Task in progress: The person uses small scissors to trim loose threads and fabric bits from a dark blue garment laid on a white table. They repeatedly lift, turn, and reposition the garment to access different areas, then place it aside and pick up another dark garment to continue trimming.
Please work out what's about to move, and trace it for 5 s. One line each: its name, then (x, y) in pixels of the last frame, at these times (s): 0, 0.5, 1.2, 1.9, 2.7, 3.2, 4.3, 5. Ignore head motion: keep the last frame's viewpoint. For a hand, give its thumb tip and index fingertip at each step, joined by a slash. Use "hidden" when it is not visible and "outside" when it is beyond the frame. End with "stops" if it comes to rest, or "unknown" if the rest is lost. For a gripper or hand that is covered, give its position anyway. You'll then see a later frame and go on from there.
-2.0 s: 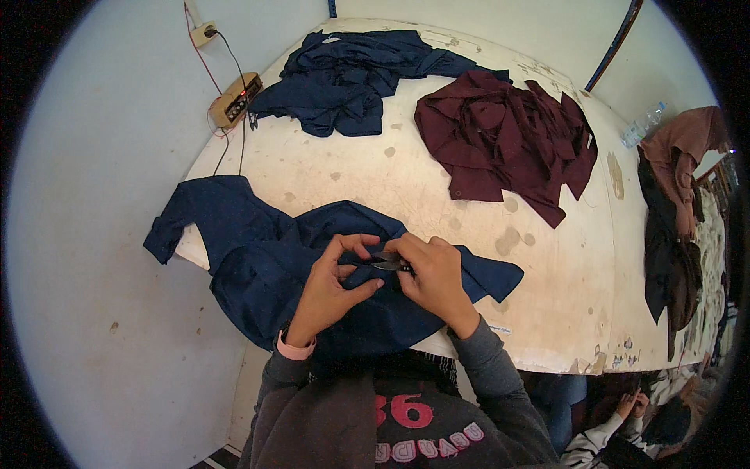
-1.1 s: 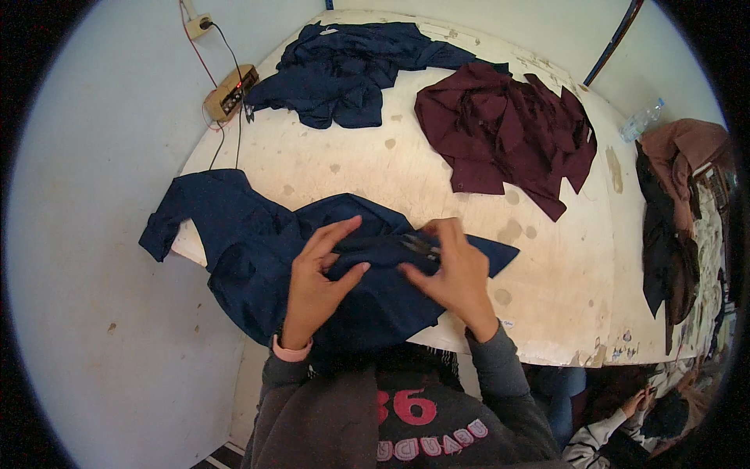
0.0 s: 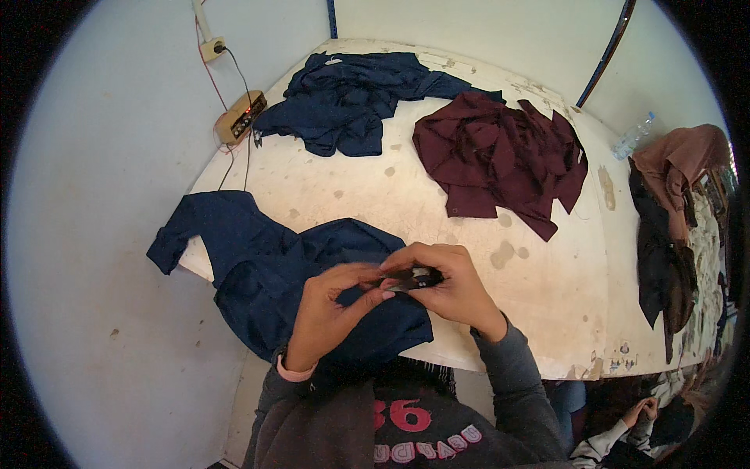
dark blue button-up garment: (299, 276) (298, 273) (301, 285) (284, 275) (286, 271) (287, 268) (292, 266) (282, 267)
small black thread snips: (414, 279) (427, 270) (425, 274) (414, 264) (410, 261) (407, 277) (387, 274) (382, 281)
left hand: (388, 294)/(380, 260) (379, 276)/(382, 271) (212, 229)/(215, 225) (370, 285)/(338, 275) (371, 283)/(371, 240) (374, 288)/(365, 241) (381, 289)/(351, 279) (373, 292)/(341, 281)
right hand: (408, 277)/(392, 254) (409, 278)/(419, 256) (412, 284)/(412, 276) (389, 269)/(389, 255) (391, 262)/(406, 249) (391, 278)/(401, 270) (399, 287)/(395, 262) (399, 289)/(387, 267)

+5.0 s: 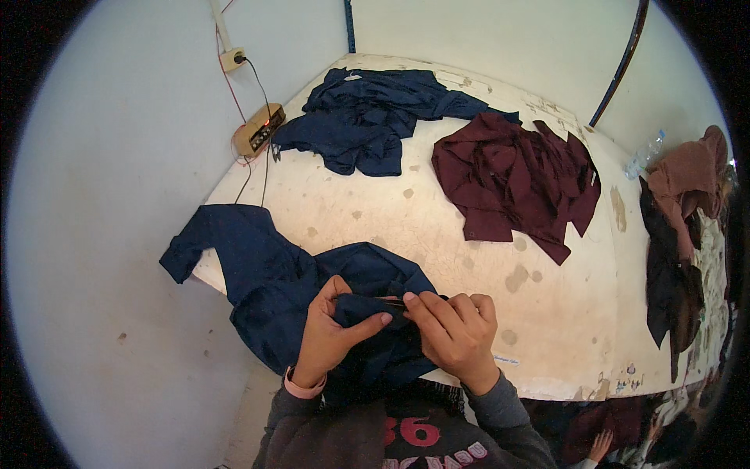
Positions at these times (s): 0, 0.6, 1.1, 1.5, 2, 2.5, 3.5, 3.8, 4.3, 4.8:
dark blue button-up garment: (302, 287) (299, 292) (323, 304) (329, 306) (409, 239) (378, 243) (382, 241) (390, 239) stops
small black thread snips: (401, 305) (423, 315) (485, 297) (547, 273) (629, 234) (527, 250) (493, 251) (424, 278) (407, 306) (411, 279)
left hand: (391, 315)/(360, 304) (385, 305)/(357, 299) (310, 312)/(299, 313) (349, 299)/(344, 283) (162, 217)/(163, 188) (169, 239)/(174, 248) (334, 262)/(329, 246) (371, 294)/(356, 275) (384, 308)/(357, 304) (382, 313)/(381, 282)
right hand: (417, 313)/(407, 292) (413, 311)/(419, 281) (386, 334)/(387, 317) (362, 362)/(351, 344) (577, 221)/(583, 214) (522, 259)/(530, 247) (484, 256)/(478, 241) (414, 285)/(415, 272) (396, 307)/(389, 286) (395, 288)/(405, 275)

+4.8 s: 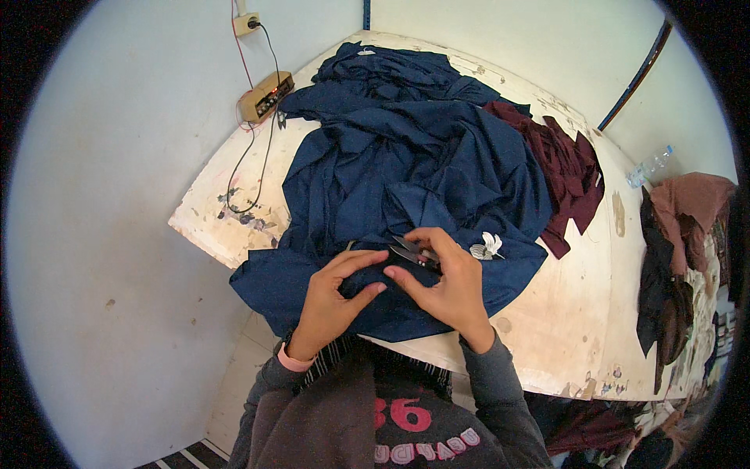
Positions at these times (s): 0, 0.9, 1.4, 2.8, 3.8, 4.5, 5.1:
dark blue button-up garment: (398, 211) (413, 213) (404, 210) (395, 181) (380, 187) (384, 198) (379, 212)
small black thread snips: (416, 256) (406, 279) (516, 250) (475, 284) (602, 282) (412, 279) (419, 304)
left hand: (383, 289)/(385, 256) (374, 290)/(376, 248) (227, 233)/(212, 205) (336, 226)/(317, 238) (324, 198)/(345, 191) (317, 245)/(347, 234) (330, 268)/(352, 264)
right hand: (399, 263)/(410, 251) (386, 286)/(404, 271) (502, 250)/(510, 233) (467, 283)/(468, 270) (602, 293)/(614, 275) (407, 286)/(409, 266) (420, 302)/(418, 279)

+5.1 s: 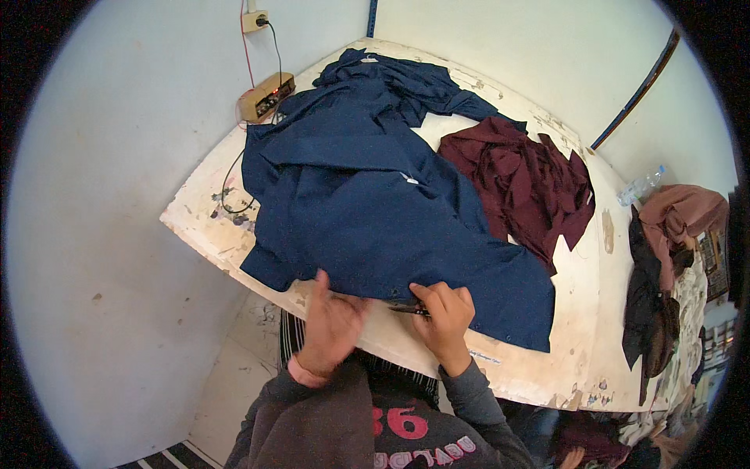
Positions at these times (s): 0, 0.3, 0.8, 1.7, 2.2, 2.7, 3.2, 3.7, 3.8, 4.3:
dark blue button-up garment: (375, 217) (377, 216) (385, 214) (379, 222) (385, 215) (388, 208) (390, 207) (393, 205) (386, 200) (398, 206)
small black thread snips: (411, 310) (425, 304) (407, 301) (411, 298) (414, 286) (443, 282) (435, 290) (434, 290) (436, 290) (455, 299)
left hand: (324, 271)/(347, 268) (366, 284)/(382, 294) (361, 283)/(373, 297) (359, 272)/(338, 239) (371, 276)/(352, 238) (416, 306)/(421, 283) (415, 303)/(422, 297) (415, 296)/(424, 295) (417, 298)/(426, 297) (410, 275)/(419, 280)
right hand: (412, 308)/(411, 285) (410, 311)/(418, 289) (408, 312)/(412, 293) (407, 303)/(414, 290) (402, 291)/(404, 270) (435, 288)/(446, 269) (437, 299)/(442, 284) (439, 298)/(445, 281) (438, 298)/(444, 281) (452, 305)/(461, 291)

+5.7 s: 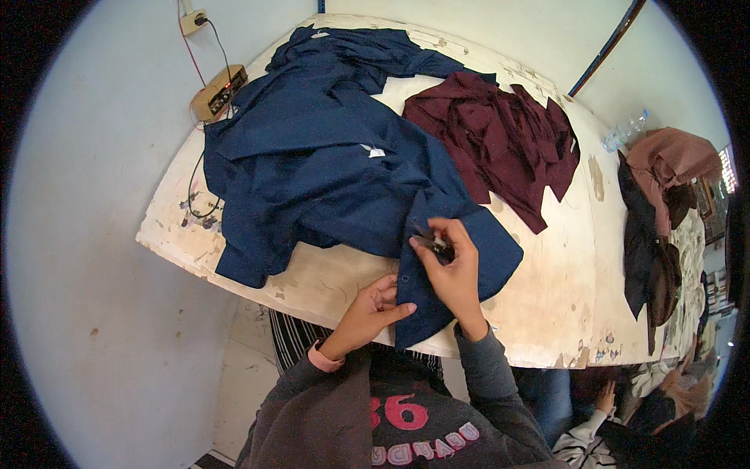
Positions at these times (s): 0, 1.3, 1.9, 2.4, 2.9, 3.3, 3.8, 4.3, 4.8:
dark blue button-up garment: (349, 188) (356, 192) (377, 186) (372, 180) (387, 200) (380, 261) (368, 244) (358, 236) (354, 236)
small black thread snips: (435, 246) (406, 344) (473, 288) (470, 281) (646, 363) (584, 340) (487, 301) (400, 266) (403, 254)
left hand: (412, 307)/(412, 275) (398, 263)/(381, 227) (430, 293)/(426, 284) (436, 283)/(434, 270) (345, 251)/(367, 217) (224, 289)/(217, 280) (286, 176)/(278, 127) (380, 328)/(350, 294) (375, 323)/(360, 301)
right hand: (414, 243)/(426, 232) (406, 326)/(407, 312) (437, 285)/(456, 268) (450, 284)/(463, 268) (624, 324)/(627, 309) (653, 327)/(656, 322) (623, 256)/(637, 250) (405, 265)/(399, 242) (398, 251)/(396, 234)

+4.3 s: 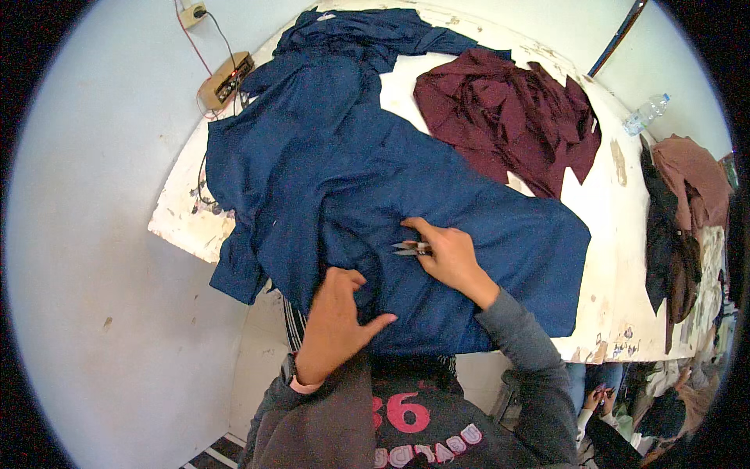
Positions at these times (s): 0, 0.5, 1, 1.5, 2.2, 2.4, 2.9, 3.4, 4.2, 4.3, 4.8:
dark blue button-up garment: (369, 217) (365, 217) (364, 216) (366, 219) (361, 211) (362, 209) (363, 208) (369, 208) (382, 159) (374, 138) (407, 190)
small black thread snips: (414, 249) (417, 236) (453, 254) (406, 274) (460, 241) (456, 247) (447, 263) (443, 282) hidden (723, 237) (607, 168)
left hand: (390, 313)/(359, 277) (386, 308)/(370, 285) (392, 281)/(369, 247) (388, 290)/(364, 252) (390, 307)/(351, 305) (390, 290)/(352, 288) (397, 284)/(367, 287) (399, 284)/(375, 288) (175, 167)/(169, 150) (120, 153)/(126, 126) (339, 112)/(331, 87)
right hand: (419, 247)/(413, 223) (412, 233)/(410, 215) (425, 251)/(426, 245) (396, 278)/(391, 261) (422, 236)/(431, 235) (423, 242)/(432, 230) (415, 276)/(425, 253) (417, 284)/(437, 273) unknown

